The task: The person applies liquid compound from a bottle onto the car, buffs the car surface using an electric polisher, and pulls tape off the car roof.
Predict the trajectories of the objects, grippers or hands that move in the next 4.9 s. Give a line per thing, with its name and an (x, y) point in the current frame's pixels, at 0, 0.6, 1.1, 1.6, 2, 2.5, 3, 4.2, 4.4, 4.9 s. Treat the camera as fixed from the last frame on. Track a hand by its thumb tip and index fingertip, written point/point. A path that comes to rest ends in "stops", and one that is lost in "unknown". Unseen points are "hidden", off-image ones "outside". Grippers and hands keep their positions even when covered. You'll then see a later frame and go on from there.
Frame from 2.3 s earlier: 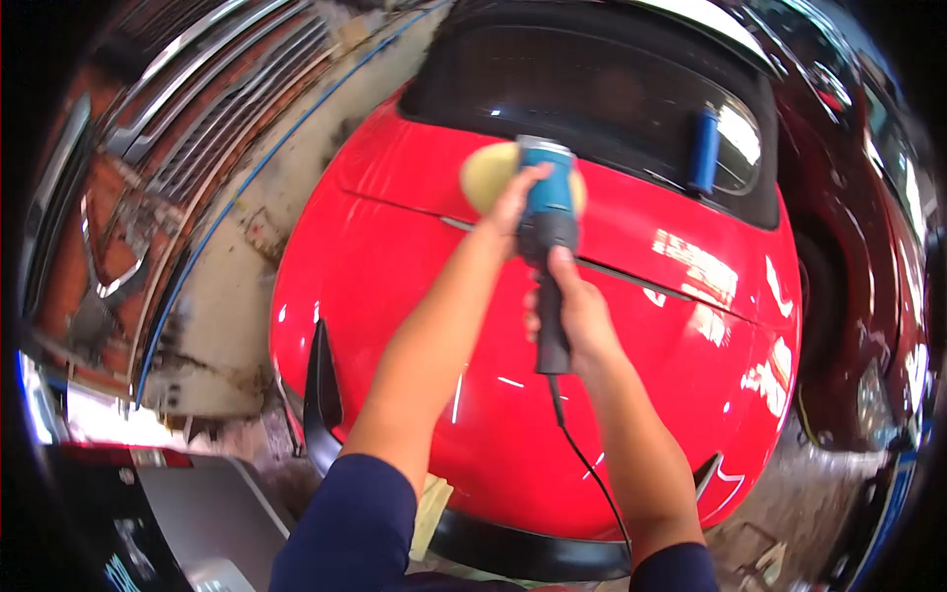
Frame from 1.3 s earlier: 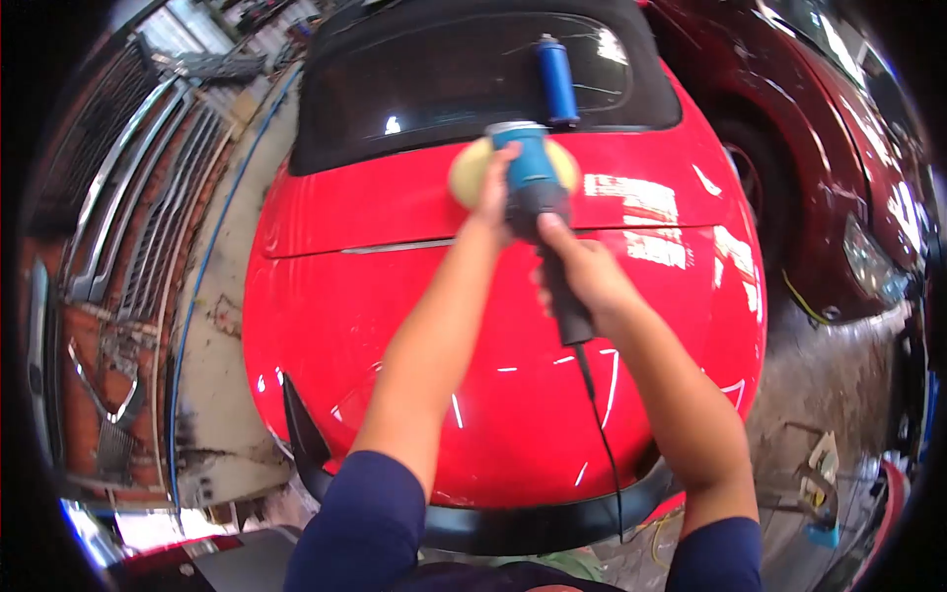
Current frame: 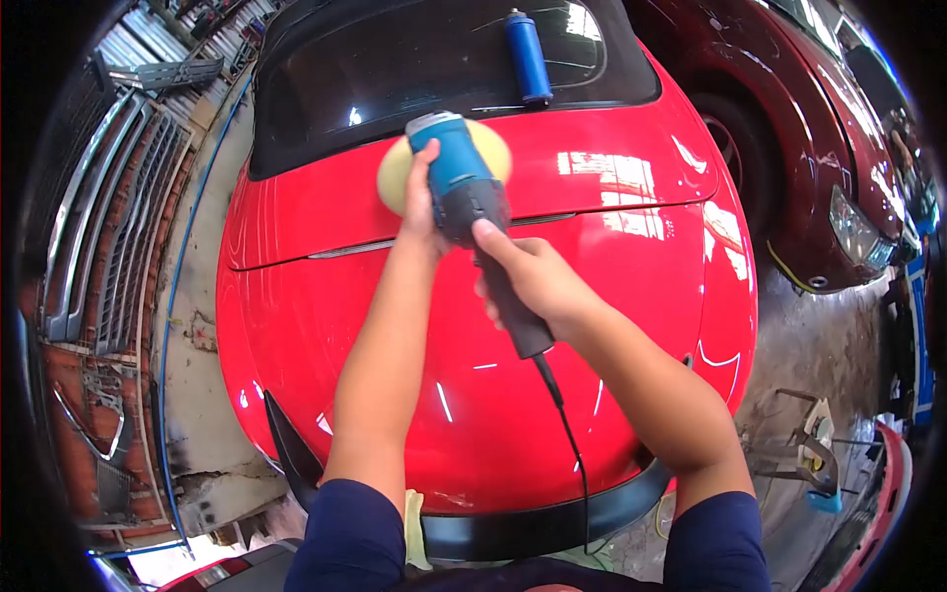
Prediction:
blue electric polisher with yellow pad: (463, 192) (658, 182) (506, 205) (328, 225) (361, 227) (437, 212) (517, 225) (307, 276) (307, 291) (437, 277)
left hand: (430, 140)/(472, 152) (652, 126)/(667, 152) (500, 150)/(529, 170) (302, 201)/(327, 202) (328, 204)/(359, 204) (397, 166)/(428, 177) (507, 168)/(528, 185) (275, 248)/(317, 242) (272, 270)/(316, 259) (408, 244)/(457, 248)
right hand: (482, 223)/(481, 271) (687, 209)/(660, 244) (526, 251)/(501, 290) (318, 270)/(333, 305) (363, 272)/(382, 288) (441, 280)/(444, 311) (515, 292)/(499, 321) (313, 329)/(335, 355) (317, 344)/(346, 364) (459, 359)/(468, 379)

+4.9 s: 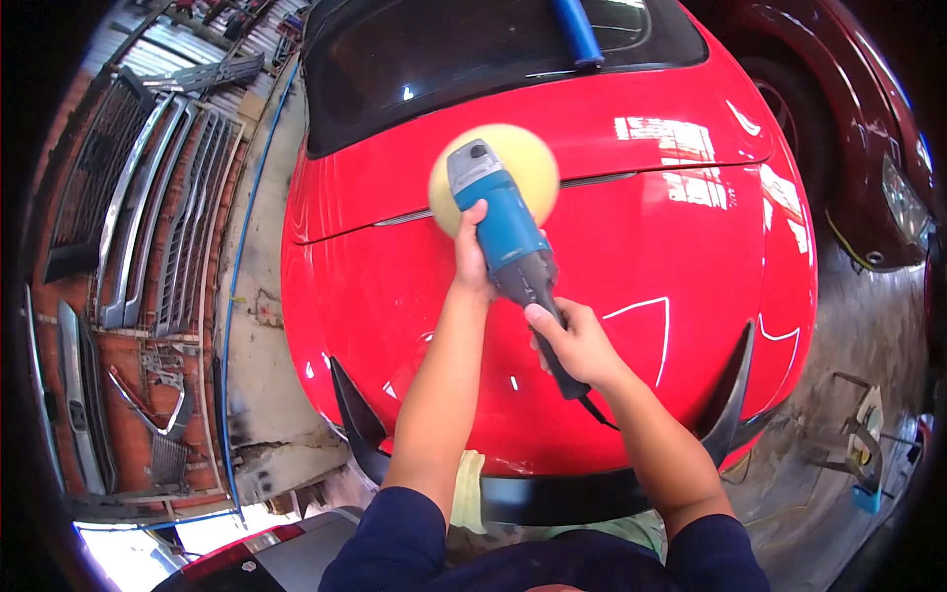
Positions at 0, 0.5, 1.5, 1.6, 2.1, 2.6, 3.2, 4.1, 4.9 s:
blue electric polisher with yellow pad: (506, 229) (658, 215) (483, 253) (473, 254) (449, 219) (523, 183) (627, 165) (599, 187) (378, 234)
left hand: (476, 199)/(524, 204) (662, 174)/(664, 182) (473, 217)/(495, 210) (459, 218)/(484, 212) (427, 186)/(468, 180) (501, 144)/(539, 143) (618, 130)/(640, 129) (585, 152)/(618, 151) (349, 216)/(387, 195)
right hand: (529, 308)/(537, 330) (672, 292)/(645, 310) (508, 319)/(502, 337) (496, 318)/(492, 337) (467, 277)/(486, 303) (545, 238)/(555, 269) (651, 227)/(645, 250) (616, 261)/(618, 284) (390, 283)/(422, 299)

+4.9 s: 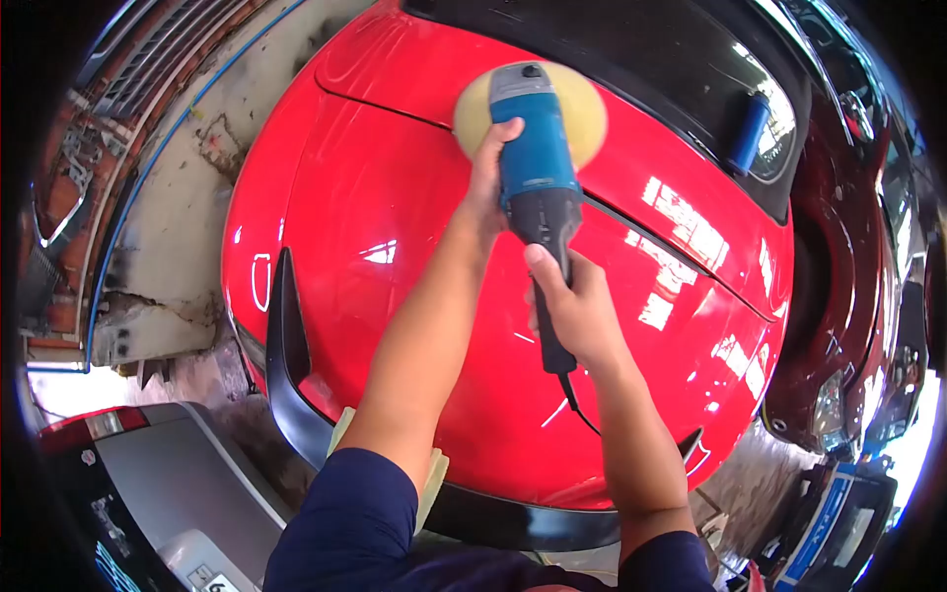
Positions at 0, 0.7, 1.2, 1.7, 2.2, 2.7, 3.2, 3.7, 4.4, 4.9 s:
blue electric polisher with yellow pad: (537, 170) (639, 236) (696, 284) (752, 323) (778, 339) (684, 236) (599, 137) (740, 247) (797, 319) (763, 319)
left hand: (510, 116)/(556, 130) (626, 184)/(654, 205) (699, 244)/(711, 256) (764, 291)/(762, 302) (793, 311)/(788, 322) (690, 188)/(688, 208) (576, 76)/(590, 104) (747, 196)/(731, 210) (814, 295)/(796, 304) (775, 298)/(755, 314)
right hand: (531, 246)/(537, 283) (631, 320)/(623, 345) (682, 364)/(665, 380) (735, 384)/(715, 399) (763, 384)/(742, 394) (684, 312)/(652, 330) (603, 192)/(585, 243) (740, 307)/(700, 326) (800, 351)/(769, 360) (752, 376)/(721, 388)

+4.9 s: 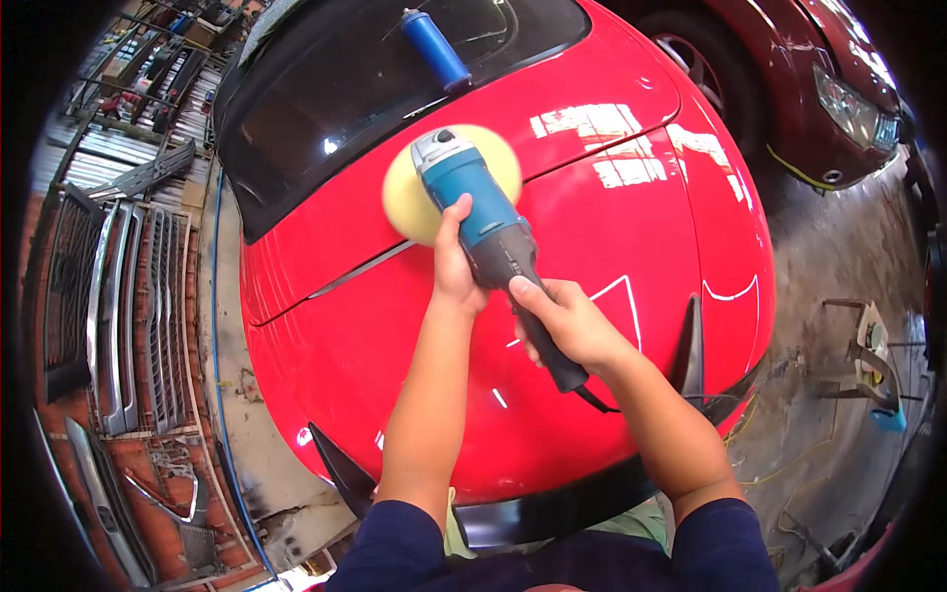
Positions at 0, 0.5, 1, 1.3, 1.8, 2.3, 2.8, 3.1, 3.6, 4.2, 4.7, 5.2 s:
blue electric polisher with yellow pad: (481, 218) (542, 234) (555, 231) (573, 240) (363, 333) (290, 330) (402, 244) (382, 234) (301, 268) (562, 162) (500, 207) (364, 276)
left hand: (462, 192)/(508, 203) (539, 213)/(561, 220) (545, 216)/(582, 224) (569, 224)/(591, 232) (347, 328)/(389, 319) (273, 330)/(305, 307) (389, 230)/(430, 220) (368, 221)/(409, 214) (276, 271)/(307, 246) (563, 144)/(586, 150) (498, 190)/(523, 196) (350, 261)/(388, 251)
right hand: (518, 278)/(519, 312) (563, 311)/(551, 341) (587, 315)/(582, 342) (592, 322)/(578, 348) (390, 402)/(405, 415) (308, 377)/(340, 393) (421, 310)/(433, 327) (394, 297)/(406, 316) (309, 312)/(343, 329) (598, 224)/(589, 256) (523, 277)/(510, 303) (386, 333)/(400, 353)

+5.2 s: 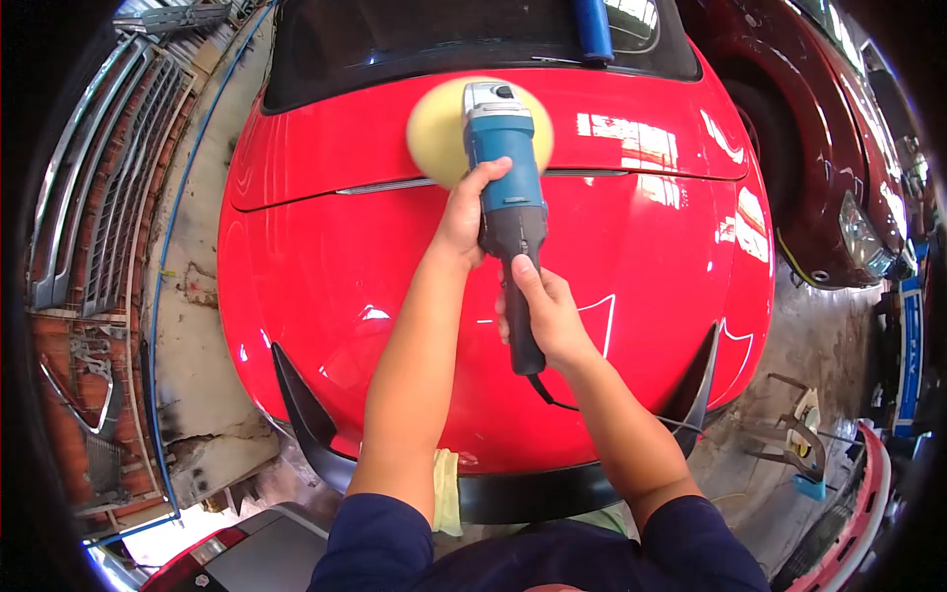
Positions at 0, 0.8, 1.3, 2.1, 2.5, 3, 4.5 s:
blue electric polisher with yellow pad: (505, 182) (407, 171) (605, 153) (600, 129) (472, 125) (663, 138) (241, 468)
left hand: (503, 158)/(526, 170) (378, 155)/(435, 149) (589, 127)/(623, 143) (580, 105)/(615, 121) (436, 108)/(489, 110) (649, 115)/(676, 137) (215, 470)/(238, 398)
right hand: (518, 256)/(507, 285) (419, 241)/(449, 274) (623, 221)/(619, 255) (620, 192)/(620, 230) (491, 187)/(516, 227) (682, 198)/(678, 237) outside/(413, 541)

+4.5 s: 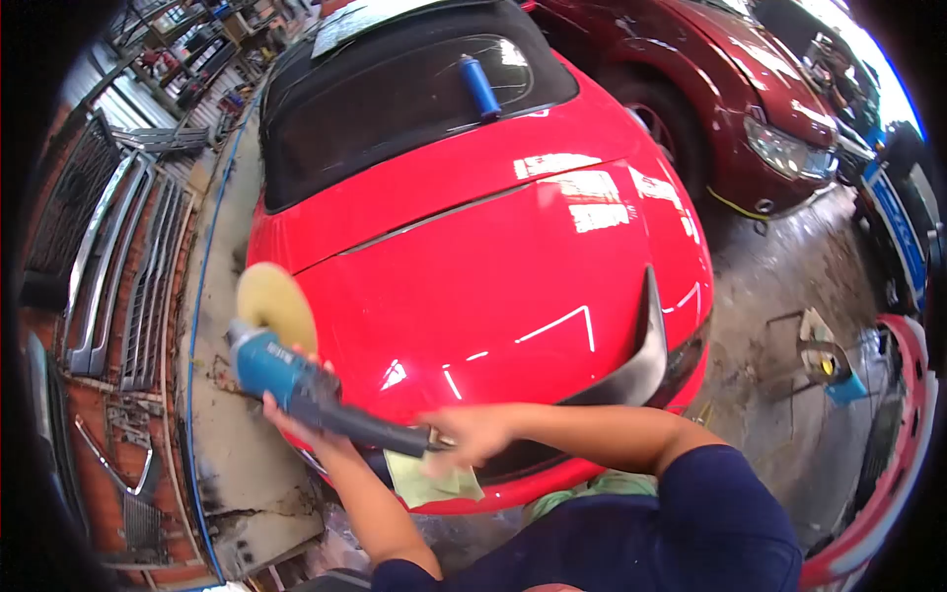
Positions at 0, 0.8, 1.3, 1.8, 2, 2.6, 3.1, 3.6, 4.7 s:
blue electric polisher with yellow pad: (289, 373) outside outside outside outside outside outside outside (465, 581)
yellow extension cord with socket box: hidden (680, 460) (680, 460) (680, 460) (680, 460) (680, 460) (680, 460) (680, 460) (657, 448)
left hand: (266, 394)/(287, 351) outside outside outside outside outside outside/(190, 590) outside outside/(461, 588)
right hand: (430, 473)/(416, 442) (670, 549)/(665, 557) outside outside outside outside outside/(677, 584) (794, 565)/(788, 569) (590, 466)/(588, 468)

